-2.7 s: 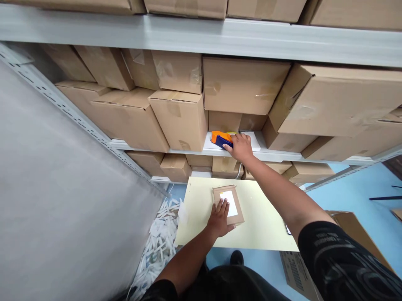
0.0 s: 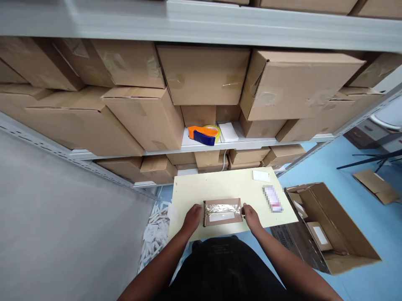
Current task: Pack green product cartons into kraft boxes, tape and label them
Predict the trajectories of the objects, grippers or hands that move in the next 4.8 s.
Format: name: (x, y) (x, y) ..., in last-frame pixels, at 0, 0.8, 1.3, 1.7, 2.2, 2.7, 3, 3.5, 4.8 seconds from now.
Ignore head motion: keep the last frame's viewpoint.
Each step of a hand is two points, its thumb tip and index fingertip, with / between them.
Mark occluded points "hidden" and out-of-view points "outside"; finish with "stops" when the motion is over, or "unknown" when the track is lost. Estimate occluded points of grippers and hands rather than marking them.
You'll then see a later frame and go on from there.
white adhesive label: (261, 176) (261, 176) (261, 176) (261, 176) (261, 174) (260, 171) (256, 171) (248, 172) (244, 180)
left hand: (200, 206)/(203, 210) (248, 188)/(248, 188) (258, 177)/(259, 177) (256, 175)/(257, 176) (258, 176)/(258, 178) (258, 174)/(257, 175) (252, 169)/(250, 169) (249, 166)/(247, 169) (229, 184)/(228, 187)
right hand: (244, 203)/(242, 212) (255, 203)/(256, 209) (263, 198)/(263, 203) (264, 198)/(264, 203) (264, 195)/(264, 200) (269, 188)/(268, 193) (267, 179)/(265, 179) (256, 177)/(253, 170) (244, 180)/(241, 181)

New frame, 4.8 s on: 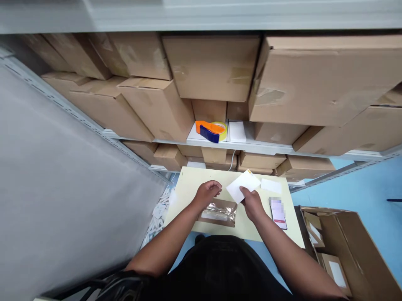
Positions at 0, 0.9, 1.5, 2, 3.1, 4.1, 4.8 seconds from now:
white adhesive label: (243, 186) (232, 199) (236, 200) (236, 201) (227, 207) (203, 216) (209, 206)
left hand: (222, 186)/(222, 189) (204, 208)/(204, 210) (212, 211)/(213, 211) (212, 213)/(212, 214) (215, 220)/(214, 222) (164, 229)/(162, 230) (139, 217)/(140, 218)
right hand: (240, 186)/(239, 186) (221, 204)/(222, 201) (228, 204)/(228, 202) (228, 206)/(228, 204) (223, 213)/(229, 205) (212, 212)/(213, 216) (212, 212)/(215, 212)

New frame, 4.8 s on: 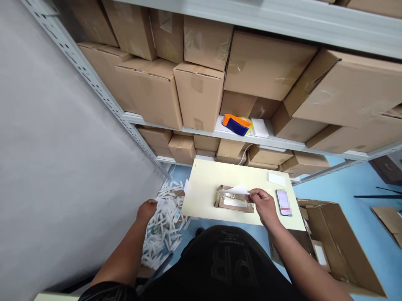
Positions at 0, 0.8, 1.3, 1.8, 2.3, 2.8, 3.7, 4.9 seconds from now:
small taped kraft box: (235, 201) (235, 201) (237, 199) (237, 198) (237, 198) (238, 196) (310, 196) (400, 248)
white adhesive label: (235, 191) (242, 195) (237, 198) (236, 198) (236, 198) (238, 195) (311, 196) (401, 246)
left hand: (158, 204)/(159, 205) (231, 194)/(227, 201) (229, 198)/(225, 197) (225, 194)/(221, 190) (225, 194)/(223, 192) (226, 191)/(225, 188) (295, 187)/(288, 181) (391, 225)/(381, 220)
right hand: (249, 192)/(249, 193) (253, 201)/(253, 202) (248, 205)/(244, 201) (253, 201)/(254, 197) (253, 198)/(249, 201) (255, 197)/(251, 198) (336, 210)/(320, 207) outside

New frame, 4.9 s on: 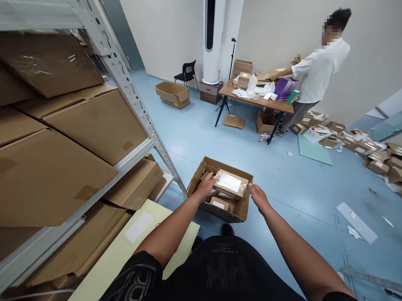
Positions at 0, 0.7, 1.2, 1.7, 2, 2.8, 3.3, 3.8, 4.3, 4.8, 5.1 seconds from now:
left hand: (216, 177)/(214, 173) (204, 201)/(204, 201) outside/(156, 296) outside outside unknown
right hand: (249, 184)/(247, 186) (234, 180)/(233, 185) (194, 221)/(196, 223) outside outside unknown

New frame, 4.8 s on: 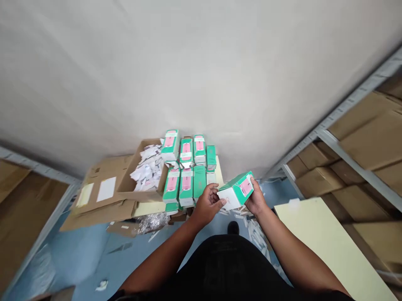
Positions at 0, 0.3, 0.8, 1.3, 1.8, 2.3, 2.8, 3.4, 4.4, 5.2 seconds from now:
green product carton: (236, 191) (273, 213) (361, 253) (371, 260) (339, 241) (340, 239) (339, 244) (343, 238) (339, 241) (344, 243)
left hand: (225, 199)/(220, 187) (265, 215)/(256, 211) (358, 250)/(341, 240) (350, 249)/(341, 242) (329, 228)/(323, 229) (347, 229)/(349, 222) (351, 245)/(361, 244) (355, 231)/(357, 230) (344, 241)/(346, 240) (346, 241)/(347, 238)
right hand: (250, 177)/(244, 178) (293, 203)/(279, 203) (392, 258)/(373, 250) outside (350, 248)/(370, 251) (339, 252)/(346, 251) (322, 244)/(334, 243) (345, 239)/(350, 243) (344, 245)/(350, 243) (344, 252)/(354, 245)

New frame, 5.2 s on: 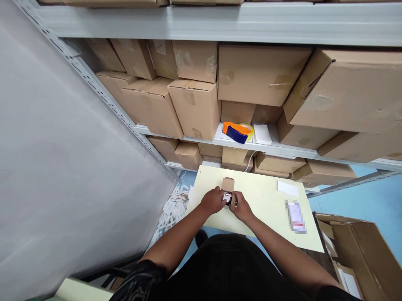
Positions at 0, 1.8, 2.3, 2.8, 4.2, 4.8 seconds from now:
pink bottle: (227, 197) (223, 201) (235, 194) (242, 186) (243, 183) (241, 179)
left hand: (225, 201)/(224, 197) (222, 178)/(227, 171) unknown
right hand: (231, 206)/(230, 193) (222, 205)/(221, 195) (236, 208)/(233, 195) (244, 201)/(240, 190) (246, 196)/(243, 188) (237, 198)/(249, 185)

